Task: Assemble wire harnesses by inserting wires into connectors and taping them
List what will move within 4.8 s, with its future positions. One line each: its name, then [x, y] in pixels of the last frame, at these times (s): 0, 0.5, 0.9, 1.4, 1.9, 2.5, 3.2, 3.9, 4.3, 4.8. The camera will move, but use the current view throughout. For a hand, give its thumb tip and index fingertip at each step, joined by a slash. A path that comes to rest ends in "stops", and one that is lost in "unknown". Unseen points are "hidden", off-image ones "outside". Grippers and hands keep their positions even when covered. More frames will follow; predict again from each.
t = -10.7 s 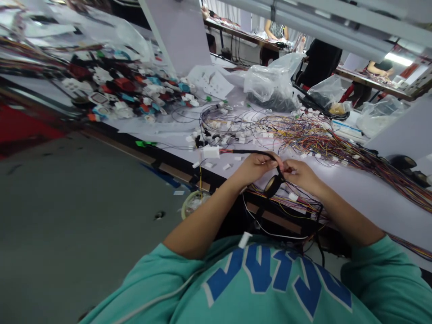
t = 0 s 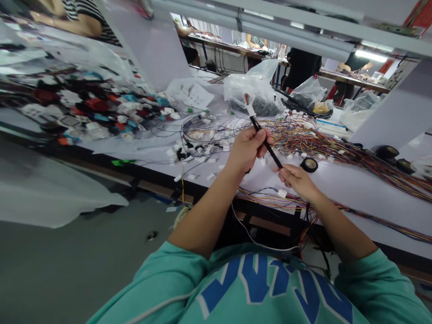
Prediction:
black-taped wire harness with white connectors: [281, 168] [286, 164] [288, 165] [294, 165] [298, 165] [298, 165] [299, 164] [301, 163] [305, 164] [298, 164]
black tape roll: [309, 165] [309, 165] [308, 166] [305, 165] [309, 164] [301, 170] [289, 151] [299, 154] [291, 157] [304, 174]
left hand: [269, 128]/[267, 137] [286, 160]/[288, 163] [289, 156]/[289, 162] [295, 158]/[294, 157] [299, 165]/[302, 163] [296, 164]/[298, 168] [302, 166]/[298, 165] [302, 166]/[297, 165] [305, 156]/[298, 163] [300, 169]/[294, 169]
right hand: [278, 170]/[270, 173] [282, 166]/[285, 176] [306, 169]/[303, 164] [306, 168]/[304, 162] [304, 167]/[299, 166] [298, 167]/[292, 166] [300, 163]/[299, 163] [300, 160]/[299, 163] [302, 159]/[301, 163] [296, 161]/[298, 165]

